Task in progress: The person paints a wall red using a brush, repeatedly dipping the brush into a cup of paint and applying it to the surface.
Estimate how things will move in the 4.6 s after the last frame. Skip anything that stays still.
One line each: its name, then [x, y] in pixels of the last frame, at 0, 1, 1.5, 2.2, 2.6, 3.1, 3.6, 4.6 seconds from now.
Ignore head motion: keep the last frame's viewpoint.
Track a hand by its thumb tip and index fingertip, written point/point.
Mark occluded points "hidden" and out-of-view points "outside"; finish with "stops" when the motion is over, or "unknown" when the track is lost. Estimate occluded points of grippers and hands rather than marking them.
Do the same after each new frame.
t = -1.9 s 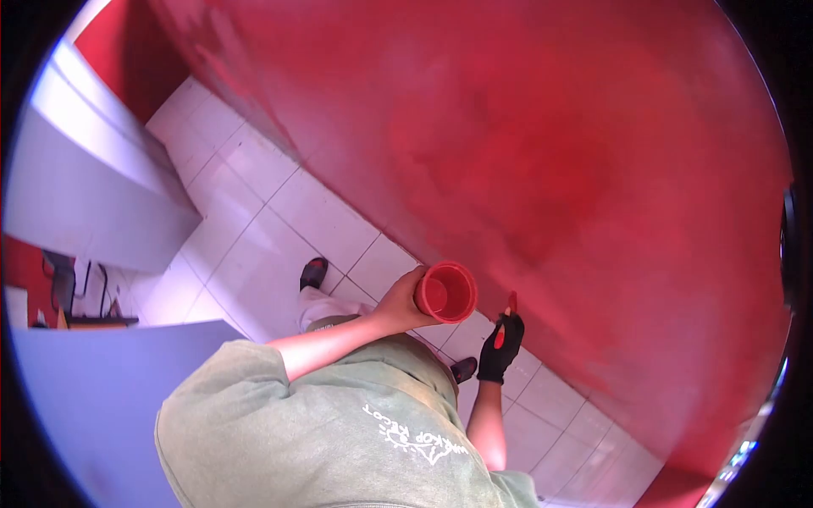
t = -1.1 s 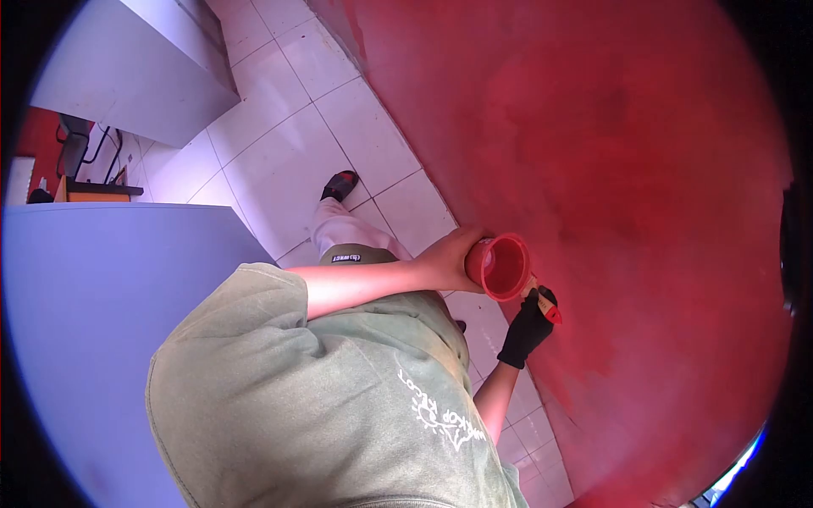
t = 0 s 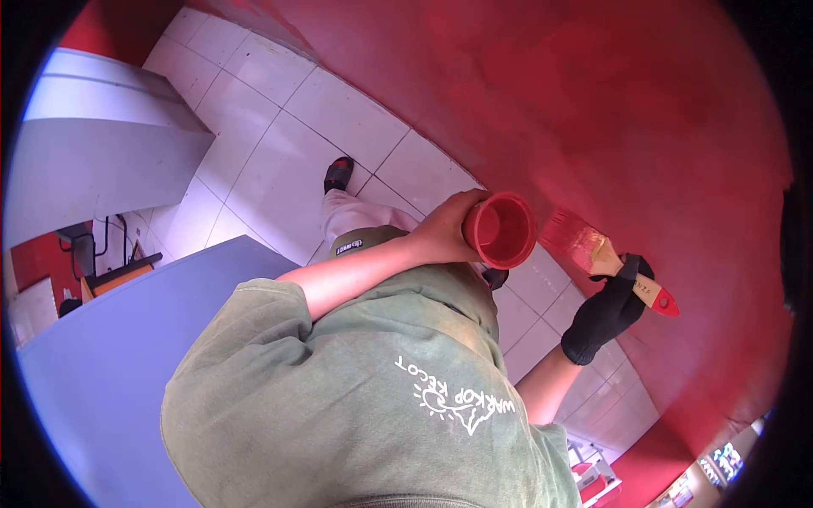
red plastic paint cup: [499, 230] [500, 248] [500, 251] [504, 245] [509, 246] [522, 240] [536, 249] [583, 283]
wooden paintbrush with red tip: [607, 262] [544, 261] [543, 258] [569, 271] [574, 281] [583, 308] [587, 320] [620, 346]
left hand: [495, 256]/[496, 201] [500, 279]/[507, 219] [500, 284]/[508, 223] [505, 274]/[510, 215] [511, 281]/[530, 228] [509, 278]/[539, 233] [526, 275]/[547, 255] [575, 302]/[589, 286]
right hand: [630, 262]/[628, 256] [536, 252]/[543, 247] [531, 249]/[540, 248] [586, 264]/[582, 258] [577, 282]/[581, 274] [593, 311]/[589, 302] [595, 325]/[588, 316] [623, 353]/[620, 344]

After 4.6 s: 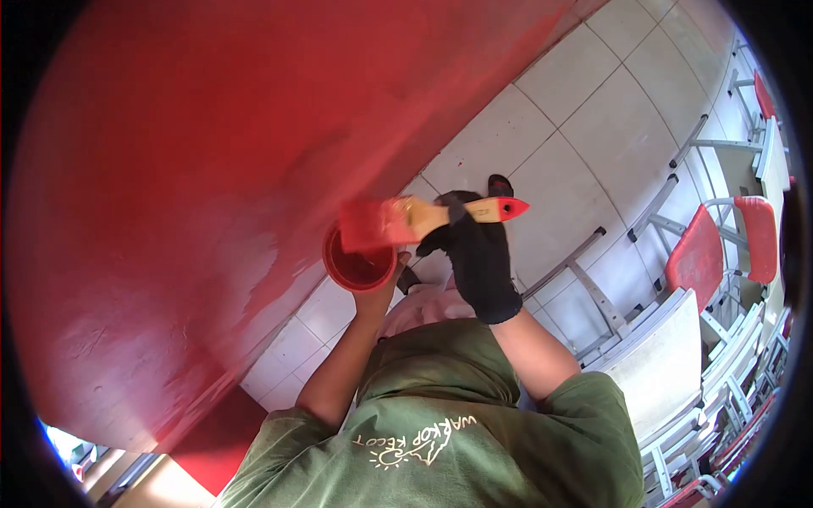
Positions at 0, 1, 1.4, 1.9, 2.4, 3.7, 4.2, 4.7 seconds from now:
red plastic paint cup: [360, 260] [331, 287] [326, 295] [322, 297] [327, 299] [336, 294] [336, 295] [332, 304]
wooden paintbrush with red tip: [432, 217] [414, 152] [416, 155] [406, 153] [415, 153] [460, 144] [450, 142] [402, 141]
left hand: [397, 253]/[375, 234] [363, 283]/[339, 260] [355, 289]/[335, 270] [350, 289]/[331, 268] [360, 295]/[335, 271] [372, 290]/[345, 265] [376, 292]/[344, 264] [365, 304]/[338, 279]
right hand: [450, 208]/[439, 205] [406, 155]/[413, 144] [413, 161]/[418, 151] [414, 163]/[411, 152] [411, 159]/[414, 148] [457, 147]/[459, 142] [453, 143]/[455, 136] [408, 159]/[413, 142]

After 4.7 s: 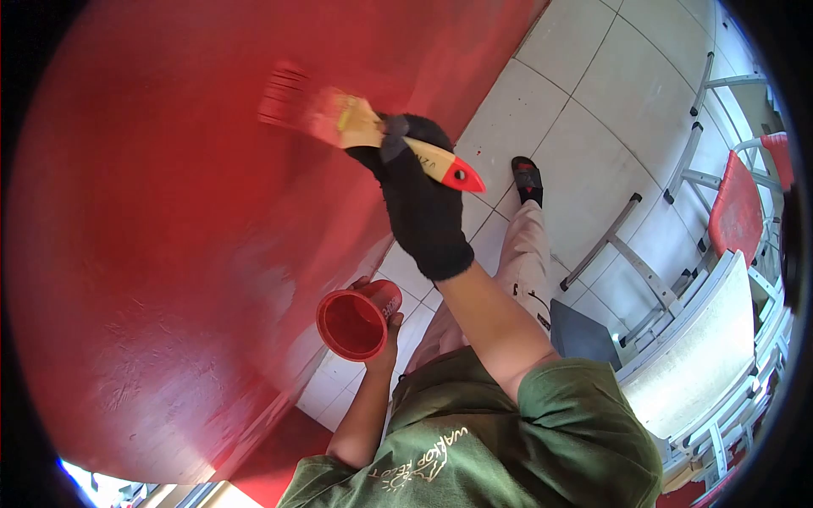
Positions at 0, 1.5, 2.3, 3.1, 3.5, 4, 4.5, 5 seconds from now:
red plastic paint cup: [357, 321] [352, 341] [349, 343] [349, 336] [353, 385] [349, 415] [345, 425] [330, 426]
wooden paintbrush with red tip: [375, 132] [354, 214] [401, 170] [384, 322] [395, 442] outside [317, 472] [305, 461]
left hand: [392, 317]/[360, 294] [388, 332]/[355, 313] [384, 334]/[350, 316] [380, 336]/[355, 321] [383, 397]/[351, 374] [382, 435]/[331, 395] [372, 441]/[319, 405] [351, 444]/[313, 408]
right hand: [386, 151]/[389, 130] [348, 221]/[346, 202] [417, 171]/[410, 162] [393, 330]/[391, 311] [403, 451]/[404, 434] [323, 507]/[325, 503] [306, 467]/[314, 460] [295, 456]/[302, 450]

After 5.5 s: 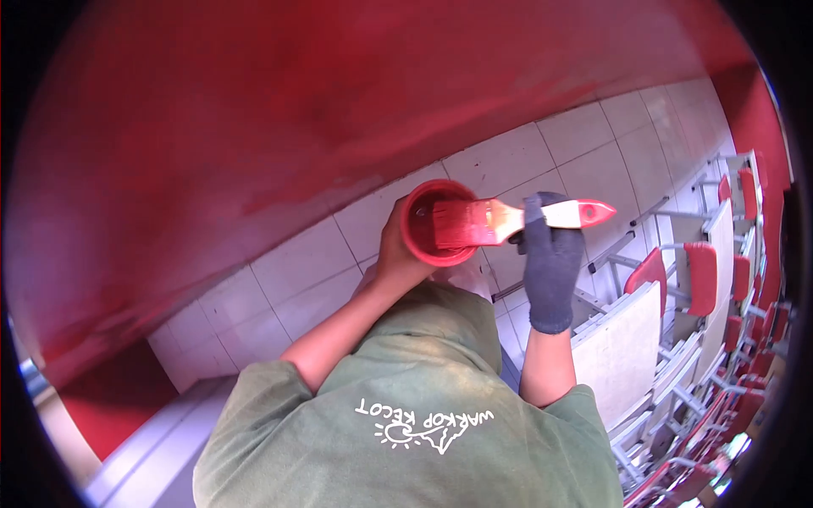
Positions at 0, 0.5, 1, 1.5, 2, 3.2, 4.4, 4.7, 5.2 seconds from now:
red plastic paint cup: [440, 224] [462, 185] [445, 160] [406, 157] [411, 172] [428, 176] [417, 182] [420, 185] [409, 190]
wooden paintbrush with red tip: [521, 220] [556, 176] [547, 152] [509, 118] [511, 114] [510, 133] [517, 108] [503, 128] [528, 101]
left hand: [467, 249]/[435, 195] [485, 205]/[475, 169] [470, 187]/[457, 154] [424, 181]/[423, 150] [436, 200]/[418, 160] [453, 205]/[436, 159] [440, 210]/[429, 167] [443, 213]/[436, 170] [434, 213]/[424, 176]
right hand: [539, 200]/[534, 201] [555, 172]/[556, 169] [558, 153]/[548, 153] [509, 117]/[509, 117] [510, 113]/[513, 113] [518, 133]/[511, 131] [525, 115]/[521, 110] [505, 128]/[504, 127] [534, 107]/[532, 102]

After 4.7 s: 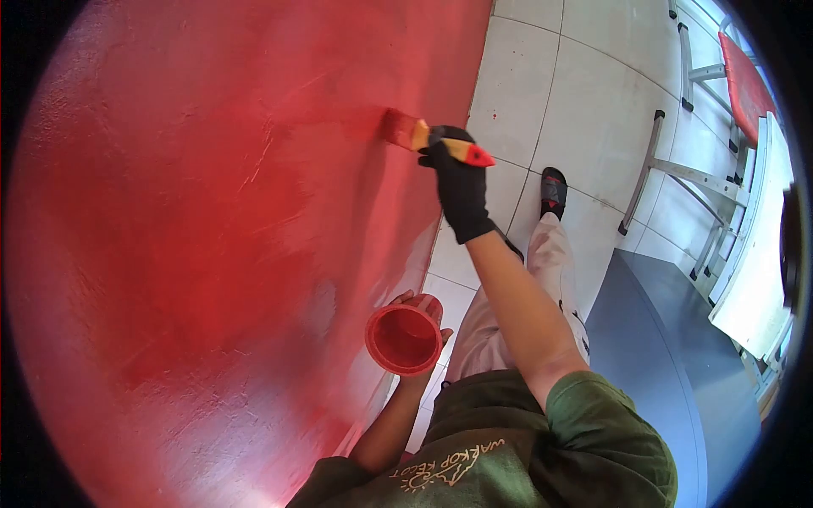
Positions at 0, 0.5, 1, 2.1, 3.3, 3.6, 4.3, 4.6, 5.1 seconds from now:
red plastic paint cup: [405, 337] [405, 338] [407, 342] [404, 345] [403, 349] [402, 365] [400, 360] [398, 369] [404, 373]
wooden paintbrush with red tip: [436, 140] [379, 137] [360, 179] [407, 159] [417, 175] [320, 275] [351, 211] [389, 160] [354, 131]
left hand: [458, 330]/[410, 298] [452, 331]/[411, 300] [447, 339]/[409, 309] [454, 340]/[404, 309] [453, 342]/[405, 313] [445, 349]/[408, 319] [448, 357]/[399, 329] [446, 361]/[402, 333] [447, 373]/[409, 341]
right hand: [437, 140]/[437, 134] [396, 136]/[390, 121] [329, 186]/[332, 156] [400, 159]/[403, 149] [416, 181]/[418, 169] [294, 279]/[289, 257] [333, 218]/[336, 196] [405, 165]/[399, 148] [340, 131]/[345, 107]

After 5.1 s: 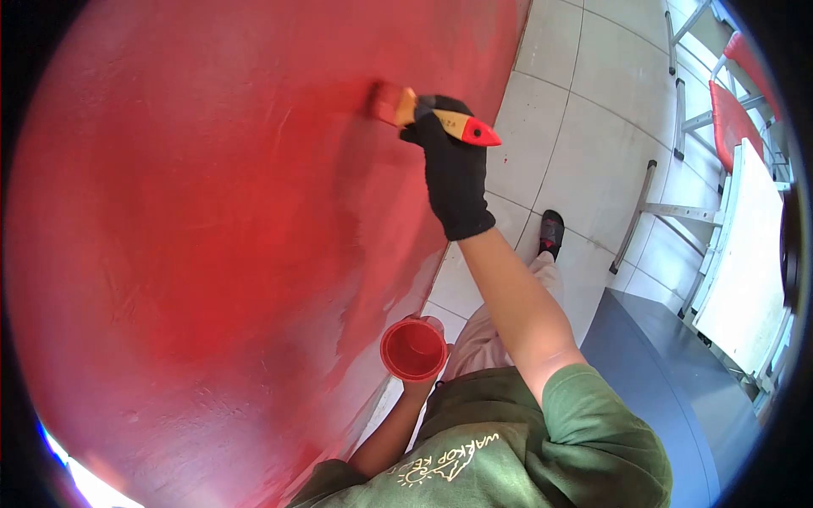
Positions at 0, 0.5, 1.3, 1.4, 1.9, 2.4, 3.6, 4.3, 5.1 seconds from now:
red plastic paint cup: [414, 349] [414, 360] [409, 386] [425, 406] [499, 455] [445, 482] [426, 466] [422, 464] [396, 438]
wooden paintbrush with red tip: [429, 116] [472, 135] [535, 281] [556, 355] [606, 499] outside outside outside [410, 476]
left hand: [453, 352]/[422, 320] [452, 359]/[418, 333] [444, 392]/[390, 368] [459, 412]/[405, 387] [531, 466]/[485, 443] [474, 492]/[422, 471] [455, 479]/[401, 453] [449, 476]/[397, 452] [429, 453]/[384, 422]
right hand: [424, 111]/[424, 101] [473, 124]/[470, 122] [573, 282]/[552, 250] [585, 353]/[569, 323] outside/[621, 486] outside outside/[398, 503] outside [405, 478]/[412, 466]

